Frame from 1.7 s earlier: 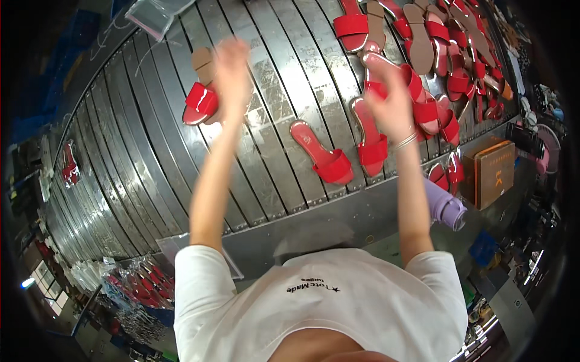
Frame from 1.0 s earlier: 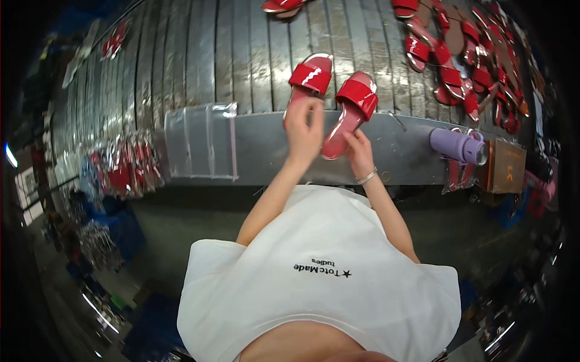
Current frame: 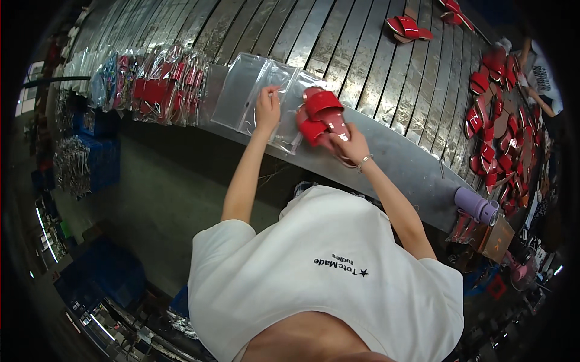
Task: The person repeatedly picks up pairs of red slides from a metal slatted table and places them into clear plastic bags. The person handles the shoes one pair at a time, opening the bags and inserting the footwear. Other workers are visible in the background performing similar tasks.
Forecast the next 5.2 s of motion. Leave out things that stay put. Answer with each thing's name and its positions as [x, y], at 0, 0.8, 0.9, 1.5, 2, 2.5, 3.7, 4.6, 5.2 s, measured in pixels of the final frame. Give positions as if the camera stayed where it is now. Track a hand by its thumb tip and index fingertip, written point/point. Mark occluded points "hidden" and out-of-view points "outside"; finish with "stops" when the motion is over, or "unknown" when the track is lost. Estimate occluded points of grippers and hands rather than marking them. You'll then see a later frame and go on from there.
red slide: [314, 129] [363, 81] [360, 97] [372, 112] [372, 112] [394, 148] [421, 161] stops
red slide: [328, 113] [415, 83] [406, 104] [405, 126] [405, 126] [423, 163] [441, 174] stops
clear plastic bag: [275, 104] [378, 74] [380, 100] [377, 130] [375, 131] [401, 161] [430, 173] stops
red slide: [411, 30] [411, 30] [411, 30] [411, 30] [411, 30] [411, 30] [352, 130] [332, 141] [315, 109]
red slide: [404, 36] [404, 36] [404, 36] [404, 36] [404, 36] [404, 36] [379, 107] [342, 126] [331, 84]
clear plastic bag: hidden hidden hidden hidden hidden hidden hidden [288, 115] [338, 80]
left hand: [277, 94]/[277, 90] [372, 156]/[376, 128] [368, 156]/[370, 138] [341, 150]/[347, 156] [344, 151]/[352, 147] [387, 92]/[380, 87] [340, 119]/[321, 97] [286, 103]/[284, 102] [349, 132]/[356, 128]
right hand: [330, 137]/[340, 129] [388, 105]/[389, 107] [380, 123]/[385, 123] [346, 164]/[350, 160] [404, 179]/[402, 170] [419, 187]/[420, 187] [367, 132]/[369, 135] [344, 142]/[355, 140] [344, 114]/[350, 112]

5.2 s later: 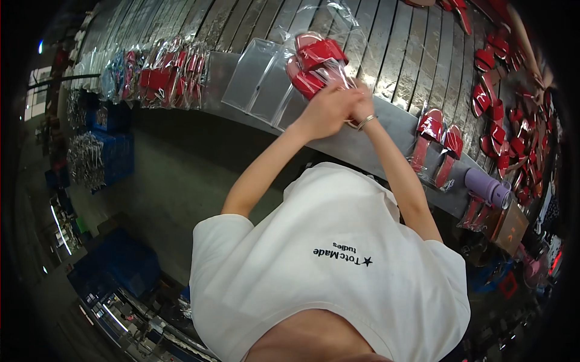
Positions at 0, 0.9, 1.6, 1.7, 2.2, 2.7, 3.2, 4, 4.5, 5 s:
red slide: [308, 83] [361, 82] [361, 82] [361, 82] [406, 79] [433, 155] [432, 148] stops
red slide: [324, 60] [396, 91] [390, 98] [390, 98] [393, 103] [446, 170] [454, 158] stops
clear plastic bag: [322, 50] [374, 99] [367, 113] [371, 109] [398, 96] [441, 157] [443, 149] stops
red slide: hidden hidden hidden hidden [496, 103] [496, 103] [496, 103] [364, 118] [331, 92] [308, 117]
red slide: hidden hidden hidden hidden [481, 100] [481, 100] [477, 100] [402, 126] [352, 88] [321, 97]
left hand: [340, 101]/[347, 96] [348, 120]/[350, 121] [325, 121]/[328, 117] [332, 128]/[334, 125] [385, 100]/[372, 95] [442, 154]/[454, 141] [427, 138]/[434, 123] [360, 105]/[360, 102] [327, 90]/[335, 91] [282, 79]/[282, 75]
right hand: [336, 85]/[344, 85] [377, 121]/[389, 111] [406, 184]/[403, 176] [398, 151]/[395, 141] [403, 116]/[420, 111] [457, 156]/[451, 165] [477, 96]/[473, 105] [394, 125]/[410, 108] [350, 123]/[360, 113] [329, 129]/[340, 119]

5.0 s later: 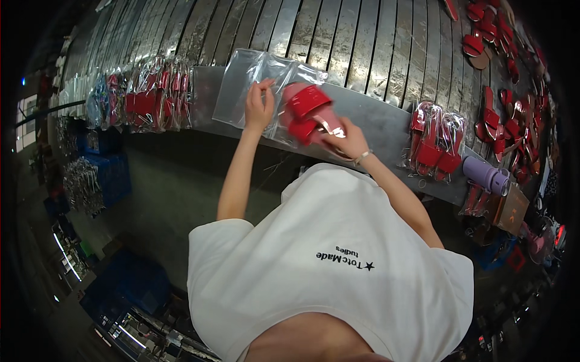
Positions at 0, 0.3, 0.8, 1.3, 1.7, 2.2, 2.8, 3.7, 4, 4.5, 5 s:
red slide: [302, 127] [272, 106] [352, 74] [364, 85] [364, 85] [367, 97] [429, 139] stops
red slide: [314, 109] [292, 83] [406, 74] [402, 95] [402, 95] [409, 113] [464, 140] [453, 146] stops
clear plastic bag: [272, 95] [289, 93] [368, 80] [367, 100] [360, 109] [368, 108] [440, 140] stops
red slide: hidden hidden hidden hidden hidden hidden [413, 13] [413, 13] [400, 21] [438, 24] [378, 38]
red slide: hidden hidden hidden hidden hidden hidden [421, 9] [421, 9] [421, 9] [409, 66] [371, 41]
left hand: [270, 90]/[269, 86] [319, 119]/[326, 108] [360, 137]/[359, 114] [331, 122]/[336, 127] [314, 132]/[317, 130] [337, 106]/[336, 113] [396, 149]/[394, 142] [354, 48]/[346, 32] [381, 33]/[408, 24] outside/[432, 16] [333, 19]/[356, 26]
right hand: [324, 137]/[334, 123] [312, 113]/[319, 102] [369, 98]/[382, 97] [342, 131]/[350, 124] [399, 209]/[397, 201] [398, 122]/[394, 127] [464, 144]/[474, 147] [448, 63]/[462, 65] [424, 44]/[435, 37] [421, 65]/[437, 53] [437, 49]/[440, 42]

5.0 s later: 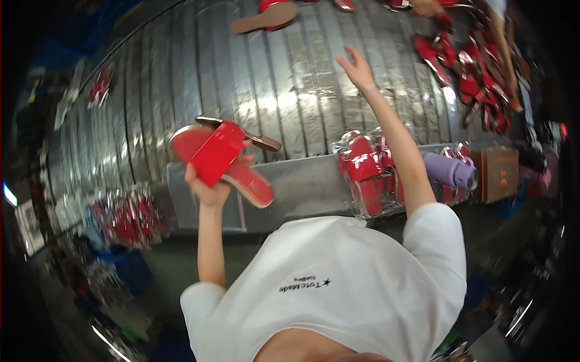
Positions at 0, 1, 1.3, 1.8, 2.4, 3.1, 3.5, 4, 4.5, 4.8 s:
red slide: [222, 164] [256, 188] [263, 182] [247, 188] [221, 222] [249, 152] [263, 160] [263, 160] [258, 161] [315, 87]
red slide: [243, 135] [282, 154] [283, 157] [257, 164] [215, 205] [287, 127] [296, 146] [296, 154] [291, 154] [378, 116]
clear plastic bag: hidden hidden hidden [216, 202] [219, 210] [269, 153] [285, 166] [286, 175] [276, 163] [344, 102]
left hand: [186, 163]/[224, 128] [228, 189]/[255, 173] [260, 185]/[252, 179] [225, 189]/[224, 182] [220, 212]/[221, 202] [278, 205]/[279, 190] [277, 194]/[282, 190] [255, 211]/[264, 210] [250, 174]/[249, 178] [253, 157]/[250, 141]
right hand: [338, 65]/[342, 51] [291, 192]/[304, 174] [297, 181]/[308, 164] [269, 200]/[277, 182] [241, 221]/[245, 198] [273, 174]/[289, 160] [301, 182]/[310, 160] [375, 242]/[372, 234] [309, 156]/[312, 163] [355, 158]/[357, 148]

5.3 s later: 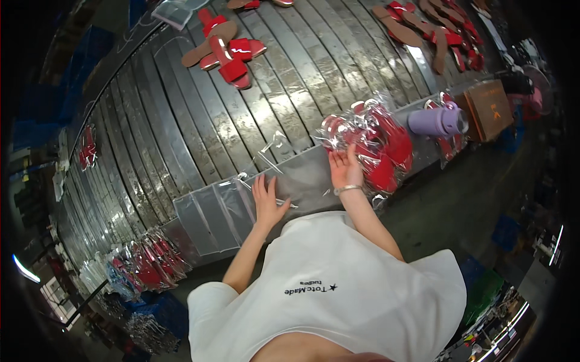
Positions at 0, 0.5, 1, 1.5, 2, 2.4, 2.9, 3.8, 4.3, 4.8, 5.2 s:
red slide: [230, 63] [231, 55] [315, 140] [362, 162] [325, 198] [321, 190] [273, 180] [237, 188] [273, 179] [260, 183] [260, 183]
red slide: [243, 50] [241, 61] [269, 120] [337, 176] [324, 216] [319, 211] [265, 204] [240, 194] [253, 200] [237, 202] [237, 202]
clear plastic bag: [283, 175] [282, 181] [282, 181] [281, 179] [264, 183] [252, 184] [263, 163] [253, 152] [276, 176] [276, 177] [272, 189]
left hand: [288, 193]/[278, 171] [238, 55]/[234, 49] [236, 154]/[255, 137] [306, 174]/[293, 162] [285, 186]/[280, 180] [273, 184]/[270, 181] [304, 212]/[304, 200] [264, 222]/[273, 207] [287, 208]/[280, 195] [270, 211]/[278, 208] [258, 230]/[258, 224]
right hand: [355, 145]/[345, 149] [294, 163]/[308, 139] [316, 160]/[314, 153] [361, 180]/[366, 161] [337, 207]/[349, 192] [331, 202]/[343, 189] [300, 194]/[307, 182] [262, 171]/[258, 168] [288, 180]/[298, 163] [283, 209]/[279, 201] [376, 214]/[372, 208]

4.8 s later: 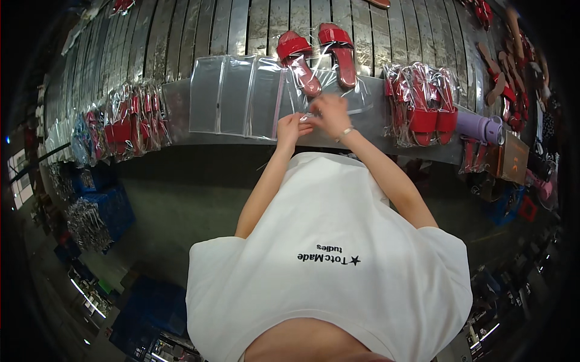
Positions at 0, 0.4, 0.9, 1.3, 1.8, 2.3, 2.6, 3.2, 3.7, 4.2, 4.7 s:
red slide: [339, 54] [339, 54] [345, 74] [455, 100] [449, 104] stops
red slide: [298, 62] [298, 62] [307, 70] [428, 97] [419, 95] stops
clear plastic bag: [326, 81] [317, 89] [321, 77] [435, 103] stops
brown slide: hidden hidden outside outside outside [355, 36] [310, 89] [285, 87] [280, 131] [271, 65] [316, 79]
brown slide: hidden hidden hidden outside outside [373, 4] [327, 64] [301, 65] [283, 105] [295, 24] [352, 78]
clear plastic bag: hidden hidden hidden hidden hidden hidden hidden hidden [246, 92] [277, 34] [336, 91]
left hand: [297, 112]/[306, 115] [277, 123]/[280, 117] [287, 80]/[288, 87] [409, 125]/[409, 126] outside [333, 25]/[320, 2] [279, 72]/[289, 55] [262, 82]/[255, 80] [237, 92]/[236, 90] [279, 97]/[261, 79] [323, 119]/[327, 113]
right hand: [314, 116]/[316, 105] [388, 178]/[386, 171] [354, 88]/[351, 91] [453, 122]/[452, 132] [458, 135]/[465, 134] [375, 73]/[380, 57] [333, 102]/[329, 91] [317, 94]/[318, 85] [305, 118]/[312, 108] [309, 68]/[312, 65] [339, 105]/[353, 91]

